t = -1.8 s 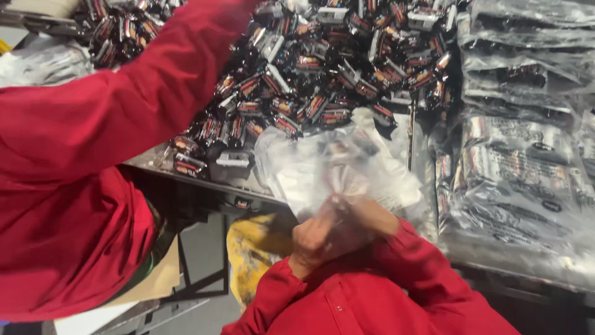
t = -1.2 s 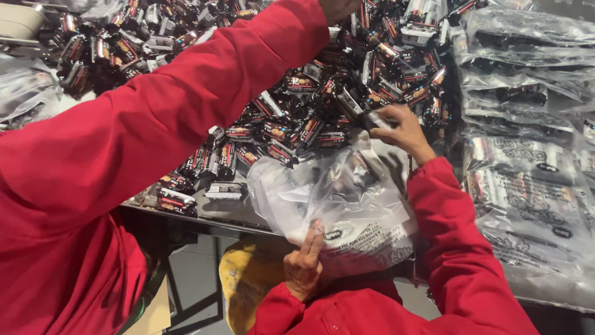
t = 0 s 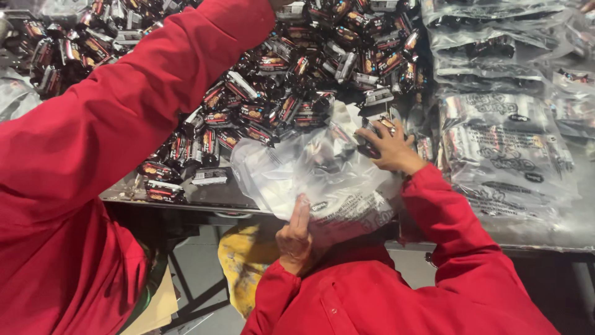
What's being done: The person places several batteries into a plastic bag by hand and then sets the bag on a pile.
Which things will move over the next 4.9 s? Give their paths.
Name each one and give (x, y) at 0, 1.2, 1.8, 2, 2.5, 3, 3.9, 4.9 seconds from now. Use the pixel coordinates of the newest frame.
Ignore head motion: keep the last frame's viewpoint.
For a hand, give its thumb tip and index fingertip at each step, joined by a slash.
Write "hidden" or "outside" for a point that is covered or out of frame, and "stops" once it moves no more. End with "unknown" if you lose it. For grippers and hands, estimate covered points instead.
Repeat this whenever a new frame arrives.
clear printed plastic bag: (342, 184) (309, 176) (327, 180) (329, 176) (329, 178) (317, 167) (318, 168) (314, 163)
handful of dark wrapped packets: (377, 138) (301, 182) hidden hidden hidden hidden hidden hidden
handful of dark wrapped packets: hidden hidden (376, 79) (378, 60) (377, 97) (406, 139) (366, 179) hidden
left hand: (298, 224)/(305, 200) (332, 234)/(342, 206) (309, 228)/(315, 206) (308, 228)/(314, 205) (307, 227)/(314, 203) (305, 226)/(310, 198) (329, 224)/(336, 219) (322, 232)/(335, 210)
right hand: (368, 161)/(358, 133) (276, 196)/(271, 172) (376, 97)/(369, 71) (353, 74)/(364, 50) (359, 124)/(362, 97) (400, 169)/(392, 137) (364, 171)/(366, 144) (344, 180)/(343, 160)

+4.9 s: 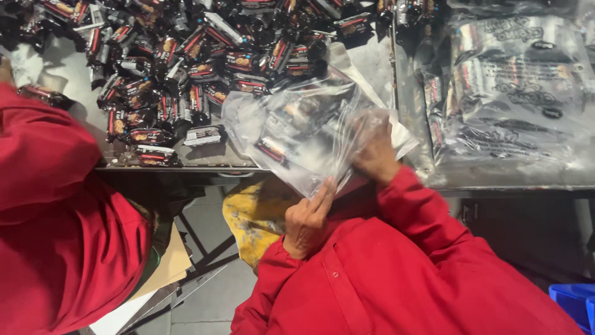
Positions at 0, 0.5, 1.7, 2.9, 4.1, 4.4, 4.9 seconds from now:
clear printed plastic bag: (309, 132) (307, 150) (320, 140) (296, 152) (321, 141) (419, 98) (510, 96)
clear printed plastic bag: hidden hidden hidden hidden hidden (294, 143) (318, 137)
handful of dark wrapped packets: hidden (318, 47) (347, 139) (336, 172) hidden hidden hidden
left hand: (319, 206)/(331, 183) (321, 215)/(331, 186) (322, 187)/(328, 162) (319, 195)/(326, 172) (317, 213)/(327, 206) (301, 213)/(310, 203) (319, 204)/(323, 193)
right hand: (343, 149)/(342, 127) (302, 93)/(312, 66) (317, 165)/(320, 151) (336, 182)/(327, 177) (295, 137)/(281, 147) (388, 143)/(380, 128) (533, 96)/(518, 73)

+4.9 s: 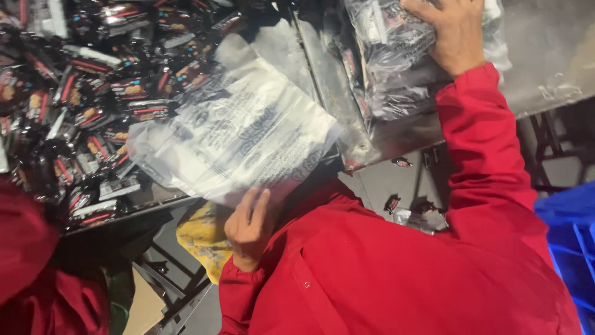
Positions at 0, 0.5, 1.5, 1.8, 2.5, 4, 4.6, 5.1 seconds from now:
clear printed plastic bag: (409, 42) (318, 98) stops
clear printed plastic bag: (244, 135) (240, 157) (245, 163) (262, 148) (240, 151) (234, 142) (228, 157) (244, 178)
handful of dark wrapped packets: hidden hidden (184, 72) (230, 31) (262, 119) (296, 107) (295, 196) (245, 167)
left hand: (266, 204)/(265, 192) (249, 183)/(245, 169) (242, 160)/(222, 142) (239, 154)/(211, 132) (269, 202)/(264, 181) (238, 211)/(231, 197) (284, 221)/(275, 185) (311, 230)/(298, 199)
right hand: (437, 35)/(416, 15) (247, 147)/(225, 142) (186, 95)/(164, 81) (227, 54)/(221, 24) (262, 147)/(243, 128) (300, 144)/(284, 116) (309, 202)/(281, 185) (248, 189)/(229, 169)

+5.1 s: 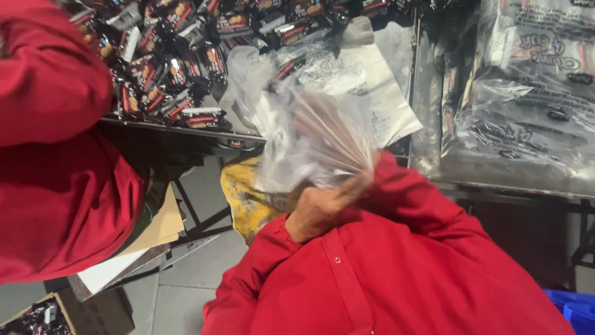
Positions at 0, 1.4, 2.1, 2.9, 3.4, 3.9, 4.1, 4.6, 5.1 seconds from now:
clear printed plastic bag: (316, 140) (334, 104) (326, 97) (314, 99) (322, 103) (305, 100) (310, 111) (311, 110) (309, 96)
handful of dark wrapped packets: (321, 130) (345, 83) (344, 83) hidden hidden hidden hidden hidden hidden
handful of dark wrapped packets: hidden (202, 136) (168, 133) (362, 152) (328, 114) (280, 92) (276, 102) (275, 101) (280, 87)
handful of dark wrapped packets: hidden hidden hidden hidden hidden hidden (396, 2) (391, 11) (411, 107)
left hand: (360, 211)/(365, 177) (316, 178)/(315, 150) (313, 178)/(316, 148) (304, 171)/(304, 130) (318, 177)/(328, 149) (297, 169)/(304, 137) (294, 175)/(299, 141) (294, 176)/(299, 141) (300, 160)/(307, 134)
right hand: (314, 152)/(305, 126) (222, 159)/(192, 144) (198, 157)/(149, 140) (387, 183)/(353, 147) (321, 157)/(311, 122) (341, 145)/(323, 111) (393, 65)/(380, 47) (365, 38)/(378, 19) (395, 130)/(371, 116)

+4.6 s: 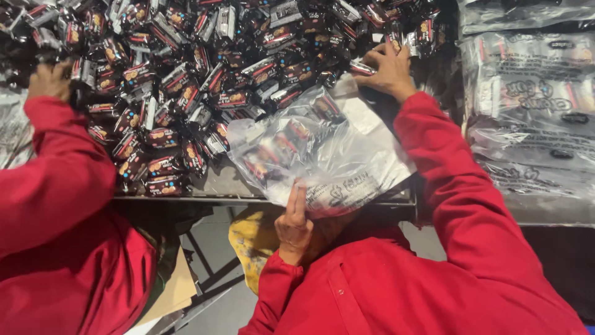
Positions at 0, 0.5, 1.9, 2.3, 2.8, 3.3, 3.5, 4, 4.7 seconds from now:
handful of dark wrapped packets: (377, 58) (402, 154) hidden hidden hidden hidden hidden hidden hidden
handful of dark wrapped packets: hidden hidden (327, 54) (341, 60) (384, 65) (384, 60) (379, 58) (382, 75) (362, 206)
left hand: (301, 218)/(303, 184) (304, 206)/(308, 182) (313, 228)/(320, 199) (313, 229)/(320, 197) (313, 231)/(322, 202) (314, 233)/(321, 202) (314, 231)/(320, 201) (316, 228)/(324, 200) (317, 212)/(314, 184)
right hand: (356, 82)/(365, 64) (390, 174)/(367, 161) (334, 81)/(311, 58) (345, 81)/(340, 50) (378, 84)/(391, 72) (357, 79)/(363, 51) (357, 79)/(363, 48) (365, 98)/(368, 68) (384, 230)/(355, 203)

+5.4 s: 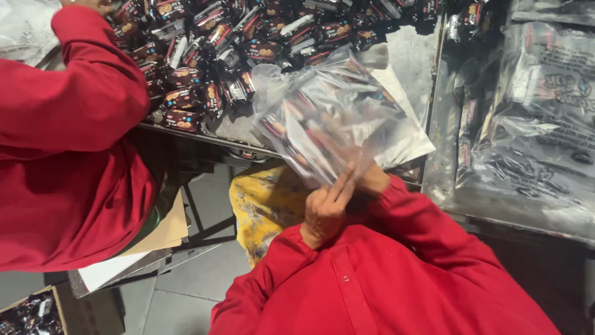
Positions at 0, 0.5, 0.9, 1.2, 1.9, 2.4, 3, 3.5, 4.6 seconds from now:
clear printed plastic bag: (330, 121) (354, 136) (529, 64) outside hidden hidden (570, 55) stops
clear printed plastic bag: hidden hidden (353, 121) (355, 122) (342, 122) (344, 122) (335, 132) (333, 130) (338, 124)
handful of dark wrapped packets: hidden hidden hidden hidden (219, 129) (188, 126) (337, 51) (343, 90) (378, 137)
left hand: (337, 191)/(351, 171) (368, 208)/(380, 197) (347, 207)/(358, 196) (341, 200)/(347, 186) (331, 181)/(337, 167) (353, 190)/(354, 183) (337, 191)/(343, 172) (336, 183)/(330, 176) (302, 191)/(305, 173)
right hand: (324, 163)/(315, 137) (367, 152)/(350, 141) (519, 107)/(516, 88) outside (265, 139)/(238, 139) (206, 150)/(174, 129) (341, 85)/(318, 67) (345, 116)/(329, 87) (372, 179)/(363, 151)

